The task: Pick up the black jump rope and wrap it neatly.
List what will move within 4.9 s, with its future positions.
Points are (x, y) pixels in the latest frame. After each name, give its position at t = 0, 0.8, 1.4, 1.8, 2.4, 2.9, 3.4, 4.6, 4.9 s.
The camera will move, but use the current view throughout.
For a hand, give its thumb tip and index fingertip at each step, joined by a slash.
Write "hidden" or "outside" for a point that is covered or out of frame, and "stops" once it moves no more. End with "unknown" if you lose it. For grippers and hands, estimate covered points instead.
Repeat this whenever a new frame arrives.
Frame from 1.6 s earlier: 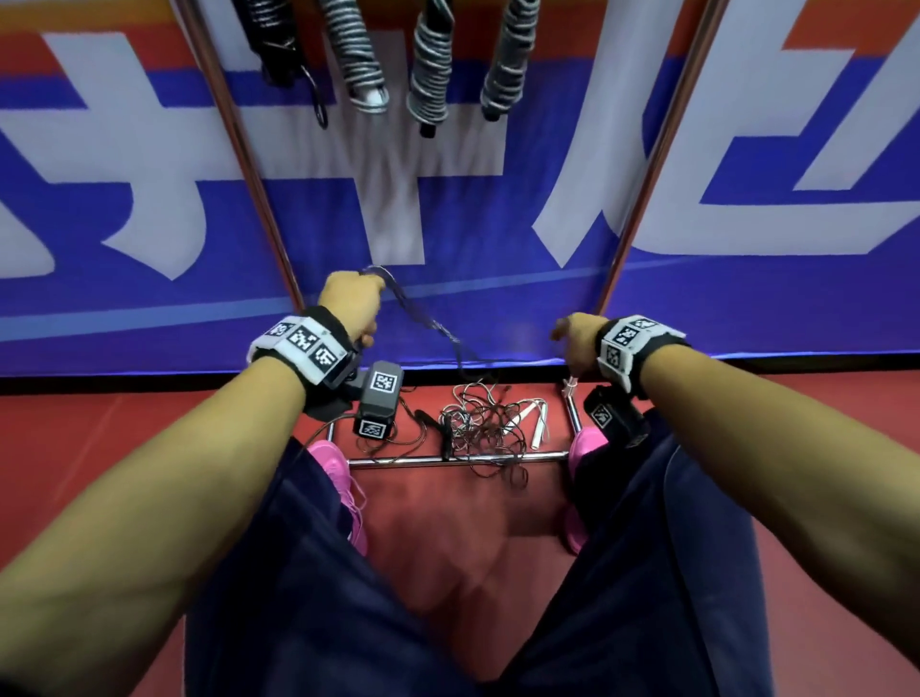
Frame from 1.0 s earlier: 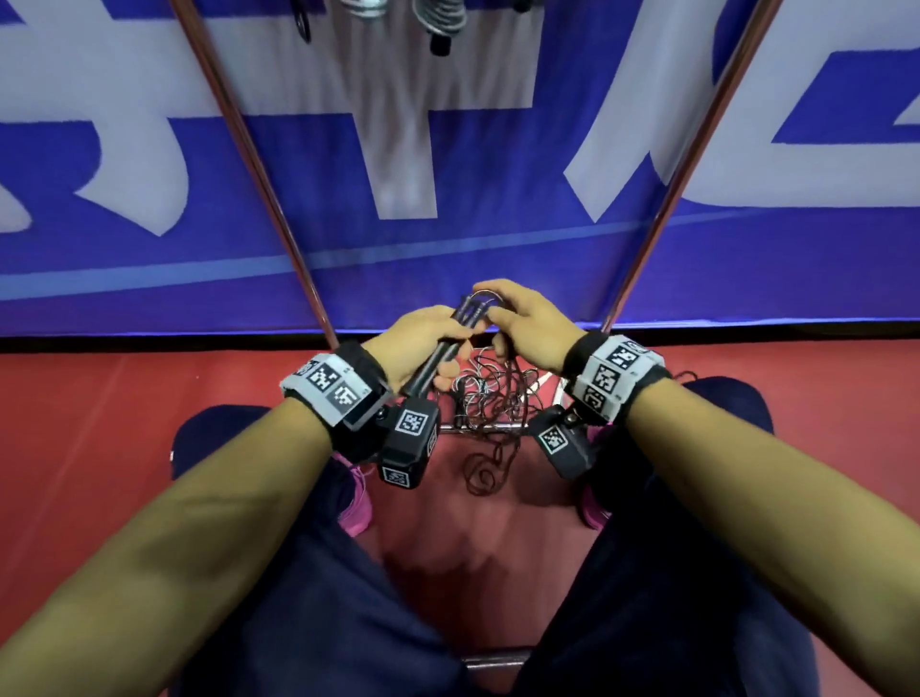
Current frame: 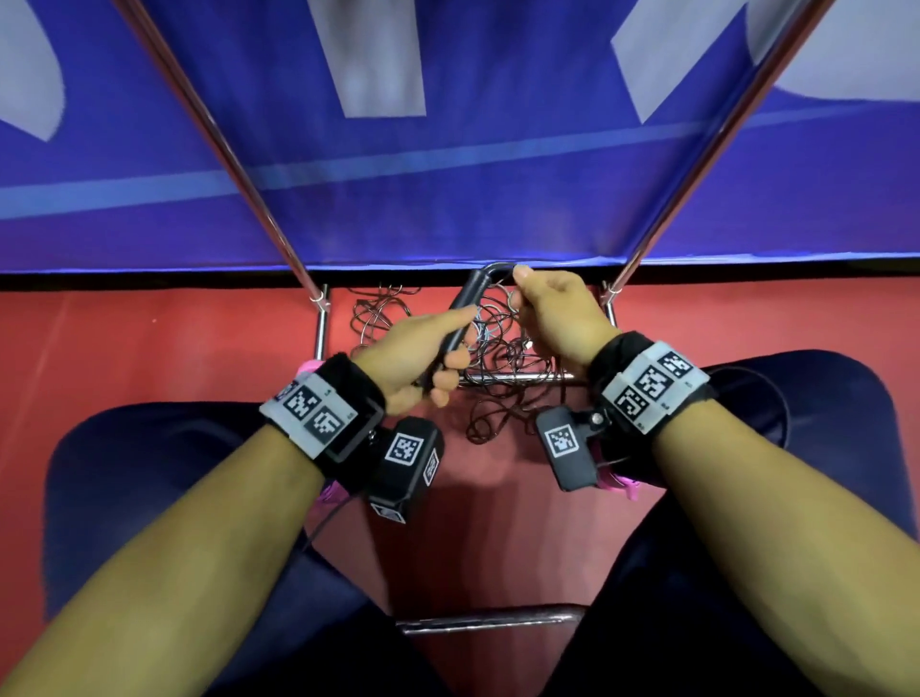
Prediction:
black jump rope: (460, 316) (412, 286) (428, 288) (431, 277) (520, 377) (469, 279) (455, 276) (476, 287) (469, 300)
left hand: (478, 306)/(474, 336) (418, 248)/(428, 283) (427, 246)/(440, 285) (438, 246)/(444, 292) (544, 344)/(479, 379) (463, 216)/(488, 306) (441, 223)/(446, 283) (467, 244)/(437, 302) (454, 263)/(436, 315)
right hand: (521, 262)/(519, 302) (458, 285)/(457, 323) (426, 340)/(450, 380) (475, 382)/(479, 385) (506, 340)/(535, 319) (478, 286)/(485, 302) (438, 314)/(483, 328) (462, 334)/(472, 343) (469, 365)/(467, 359)

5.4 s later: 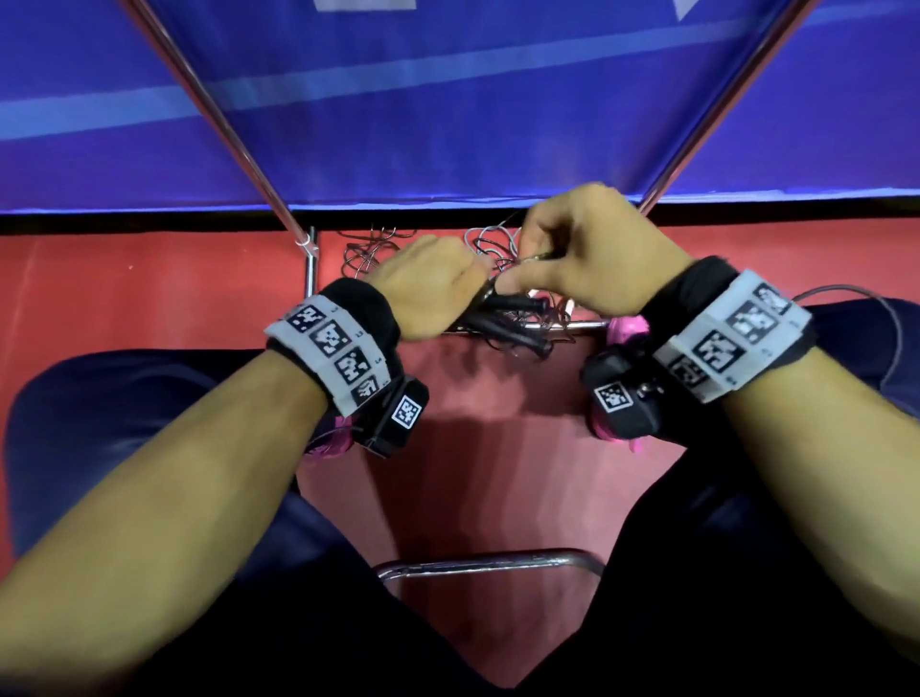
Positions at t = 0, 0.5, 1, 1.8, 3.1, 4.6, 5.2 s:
black jump rope: (489, 309) (455, 219) (465, 218) (485, 230) (472, 230) (504, 317) (459, 216)
left hand: (488, 251)/(443, 291) (433, 174)/(418, 222) (467, 202)/(488, 215) (485, 291)/(471, 245) (481, 264)/(463, 266) (540, 303)/(458, 322) (443, 169)/(425, 230)
right hand: (493, 277)/(531, 267) (436, 260)/(485, 300) (454, 240)/(483, 282) (461, 260)/(510, 298) (501, 211)/(497, 202) (500, 269)/(530, 249) (454, 241)/(477, 284)

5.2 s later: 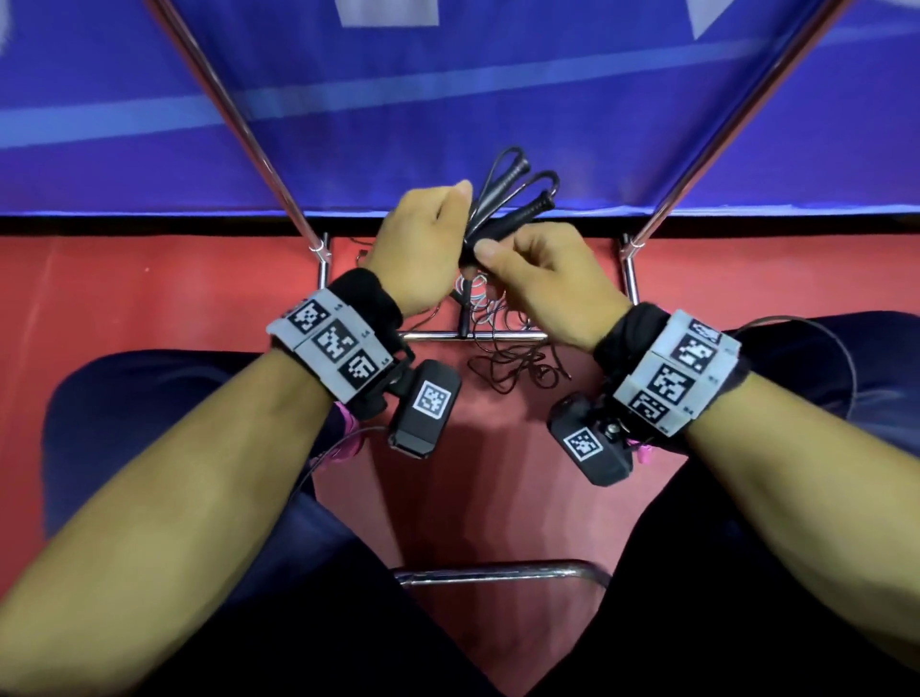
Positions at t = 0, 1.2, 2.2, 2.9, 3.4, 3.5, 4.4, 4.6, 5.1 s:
black jump rope: (479, 227) (492, 232) (488, 285) (515, 314) (486, 215) (477, 213) (485, 237) (482, 258) (517, 298)
left hand: (464, 181)/(444, 240) (487, 178)/(469, 255) (488, 233)/(459, 266) (557, 303)/(471, 318) (457, 187)/(477, 192) (450, 192)/(466, 205) (471, 186)/(444, 245) (472, 212)/(450, 257) (562, 260)/(478, 302)
right hand: (474, 251)/(495, 294) (516, 198)/(501, 229) (500, 297)/(490, 289) (530, 292)/(543, 282) (502, 238)/(508, 255) (484, 252)/(500, 276) (483, 292)/(494, 290) (494, 306)/(501, 307) (523, 251)/(553, 257)

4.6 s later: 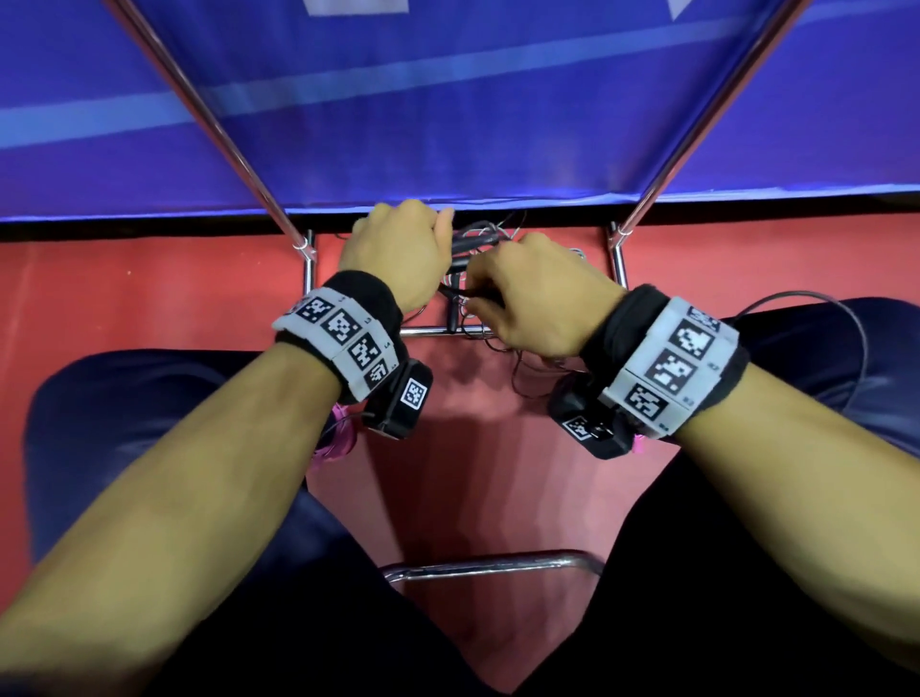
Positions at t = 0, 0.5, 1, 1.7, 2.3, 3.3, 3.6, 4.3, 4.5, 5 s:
black jump rope: (460, 251) (495, 292) (479, 234) (470, 215) (469, 219) (475, 207) (475, 202) (457, 211) (462, 231) (501, 291)
left hand: (449, 204)/(428, 251) (536, 252)/(456, 297) (471, 189)/(466, 215) (453, 176)/(442, 226) (458, 167)/(425, 241) (465, 154)/(433, 231) (455, 146)/(439, 228) (449, 160)/(417, 238) (463, 195)/(431, 256) (526, 271)/(458, 299)
right hand: (474, 301)/(481, 301) (499, 244)/(531, 249) (490, 224)/(502, 235) (453, 252)/(492, 268) (432, 264)/(501, 270) (501, 172)/(484, 191) (503, 168)/(481, 188) (468, 254)/(494, 247) (477, 277)/(479, 271) (501, 276)/(539, 256)

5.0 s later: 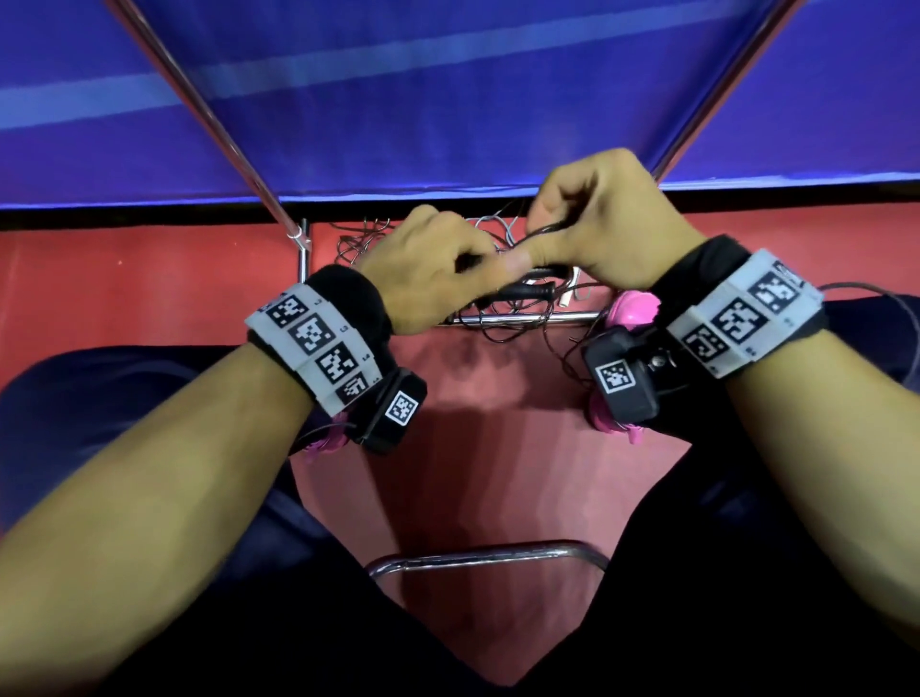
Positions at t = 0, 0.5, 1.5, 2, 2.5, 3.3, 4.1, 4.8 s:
black jump rope: (500, 280) (498, 242) (465, 215) (467, 260) (491, 266) (473, 225) (467, 234) (465, 215)
left hand: (526, 260)/(456, 289) (495, 208)/(450, 259) (456, 160)/(413, 226) (474, 205)/(441, 264) (504, 190)/(444, 267) (473, 177)/(466, 217) (482, 176)/(481, 224) (466, 165)/(449, 218)
right hand: (501, 265)/(539, 245) (497, 188)/(517, 204) (477, 264)/(486, 263) (466, 291)/(489, 273) (500, 224)/(506, 215) (479, 204)/(483, 263) (493, 173)/(504, 243) (473, 212)/(479, 244)

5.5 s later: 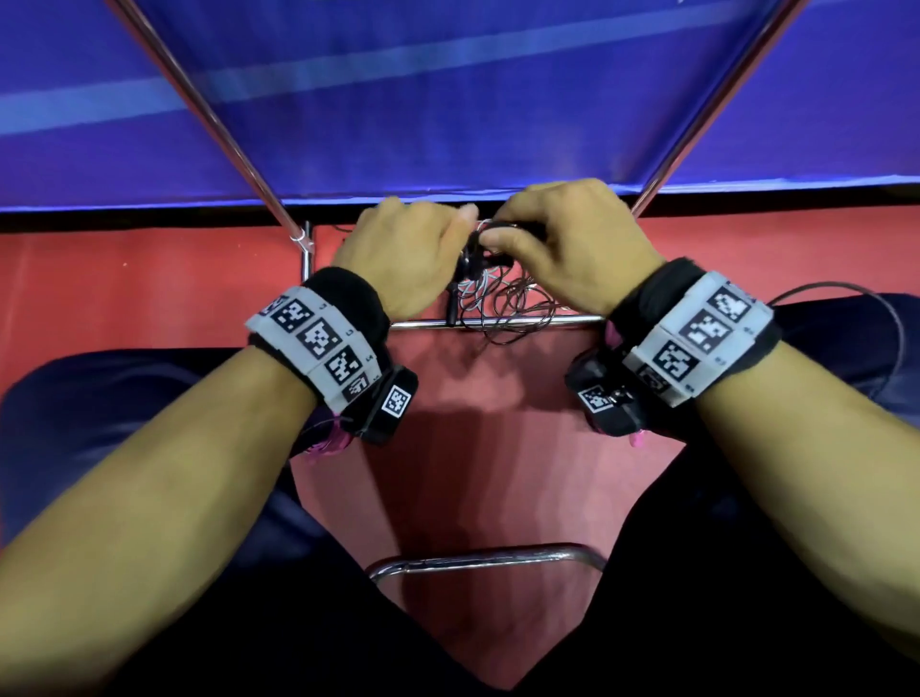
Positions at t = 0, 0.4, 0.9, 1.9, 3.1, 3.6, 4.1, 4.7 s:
black jump rope: (470, 256) (490, 261) (470, 208) (472, 198) (462, 212) (476, 204) (450, 195) (427, 201)
left hand: (467, 205)/(436, 259) (525, 265)/(501, 262) (476, 161)/(480, 213) (420, 114)/(492, 162) (411, 142)/(452, 186) (496, 136)/(464, 219) (444, 143)/(427, 214) (425, 152)/(387, 224)
right hand: (480, 230)/(486, 237) (504, 226)/(539, 221) (496, 193)/(503, 210) (524, 132)/(528, 190) (499, 149)/(486, 205) (487, 134)/(493, 200) (445, 198)/(464, 232) (467, 245)/(490, 268)

